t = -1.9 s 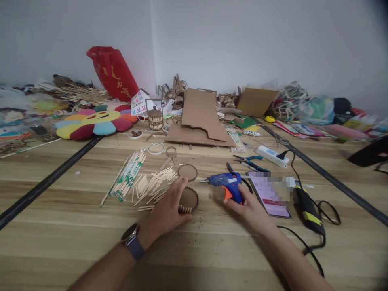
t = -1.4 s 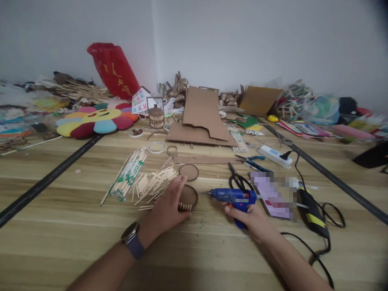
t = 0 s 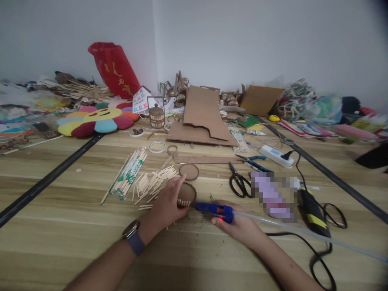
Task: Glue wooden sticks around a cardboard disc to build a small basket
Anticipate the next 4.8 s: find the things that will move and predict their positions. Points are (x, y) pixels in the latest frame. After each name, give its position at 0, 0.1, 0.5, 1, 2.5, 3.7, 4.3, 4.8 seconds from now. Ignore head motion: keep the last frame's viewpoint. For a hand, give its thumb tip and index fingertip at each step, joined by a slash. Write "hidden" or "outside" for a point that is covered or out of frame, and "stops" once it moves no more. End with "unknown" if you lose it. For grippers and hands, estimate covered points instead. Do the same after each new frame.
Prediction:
blue hot glue gun: (218, 212) (218, 212) (218, 212) (218, 211) (218, 189) stops
left hand: (183, 205)/(186, 174) (183, 204)/(186, 175) (183, 204)/(186, 175) (183, 205)/(187, 175) (169, 185)/(169, 187) (193, 208)/(194, 213) (182, 214)/(190, 182) (183, 212)/(191, 181)
right hand: (209, 217)/(209, 212) (209, 217)/(209, 212) (209, 217)/(209, 213) (209, 217)/(210, 215) (222, 198)/(222, 185) (199, 208)/(199, 209) (197, 212)/(195, 214) (196, 211)/(193, 214)

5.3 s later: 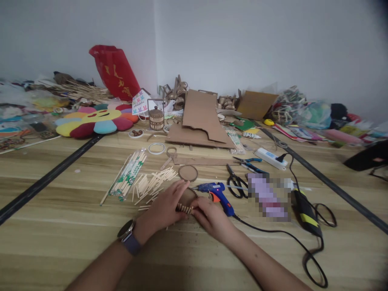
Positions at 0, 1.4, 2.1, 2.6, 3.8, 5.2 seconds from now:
blue hot glue gun: (214, 190) (214, 188) (217, 180) (218, 198) (212, 210) (220, 188)
round cardboard basket base with sticks: (187, 200) (186, 199) (183, 196) stops
left hand: (183, 213)/(191, 182) (184, 213)/(186, 179) (182, 207)/(184, 177) (180, 207)/(183, 177) (180, 205)/(182, 176) (183, 208)/(183, 176)
right hand: (193, 209)/(191, 213) (214, 192)/(215, 199) (219, 193)/(222, 191) (208, 208)/(206, 206) (203, 216)/(200, 212) (214, 194)/(216, 200)

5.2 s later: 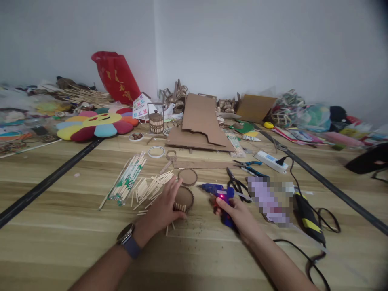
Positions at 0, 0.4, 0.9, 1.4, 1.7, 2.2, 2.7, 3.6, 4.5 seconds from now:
short wooden stick: hidden hidden hidden hidden hidden hidden (197, 198) (188, 208) (187, 209)
left hand: (182, 213)/(182, 180) (156, 186)/(156, 191) (153, 194)/(157, 197) (149, 196)/(156, 192) (152, 195)/(156, 198) (175, 190)/(180, 190) (186, 204)/(179, 177) (179, 211)/(183, 181) (178, 210)/(185, 181)
right hand: (214, 198)/(216, 205) (221, 197)/(221, 195) (223, 198)/(220, 191) (223, 196)/(220, 191) (221, 196)/(219, 190) (208, 204)/(203, 199) (195, 198)/(194, 202) (190, 207)/(186, 211) (187, 207)/(187, 211)

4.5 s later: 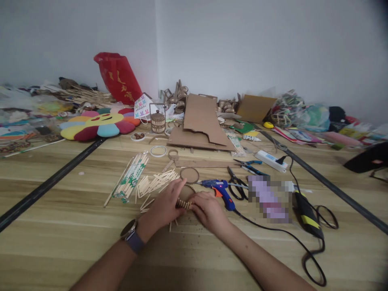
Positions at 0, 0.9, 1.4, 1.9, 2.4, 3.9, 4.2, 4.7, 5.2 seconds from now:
blue hot glue gun: (218, 187) (218, 187) (218, 187) (240, 175) (235, 192) (218, 212) stops
right hand: (190, 204)/(189, 208) (189, 205)/(186, 202) (222, 196)/(223, 196) (240, 188)/(243, 184) (223, 200)/(225, 205) (210, 218)/(208, 213) stops

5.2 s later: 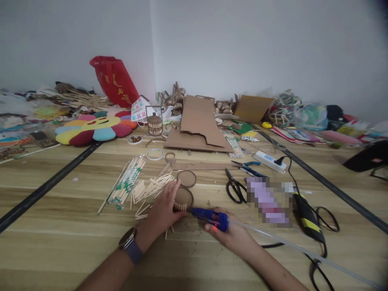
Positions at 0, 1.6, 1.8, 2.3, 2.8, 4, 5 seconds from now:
blue hot glue gun: (213, 218) (219, 194) (219, 195) stops
short wooden stick: hidden hidden hidden hidden (195, 210) (189, 209) (187, 208)
left hand: (181, 211)/(180, 181) (151, 185)/(153, 189) (146, 187)/(148, 192) (161, 182)/(164, 185) (189, 213)/(192, 214) (179, 211)/(180, 183) (180, 212)/(181, 183)
right hand: (204, 224)/(205, 218) (223, 203)/(223, 201) (224, 203)/(223, 200) (223, 200)/(221, 197) (195, 209)/(194, 211) (191, 207)/(187, 211) (191, 208)/(188, 211)

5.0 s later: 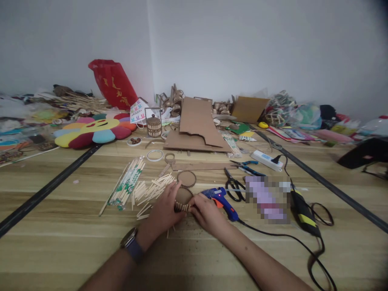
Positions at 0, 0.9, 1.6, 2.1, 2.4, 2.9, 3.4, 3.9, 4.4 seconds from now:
blue hot glue gun: (217, 196) (215, 194) (228, 178) (227, 197) (218, 208) (213, 213) stops
right hand: (192, 207)/(189, 210) (218, 195)/(222, 201) (232, 193)/(229, 189) (217, 206)/(217, 204) (211, 218)/(204, 212) (206, 220)/(206, 218) (204, 220)/(209, 222) (204, 220)/(205, 220) (204, 220)/(205, 218)

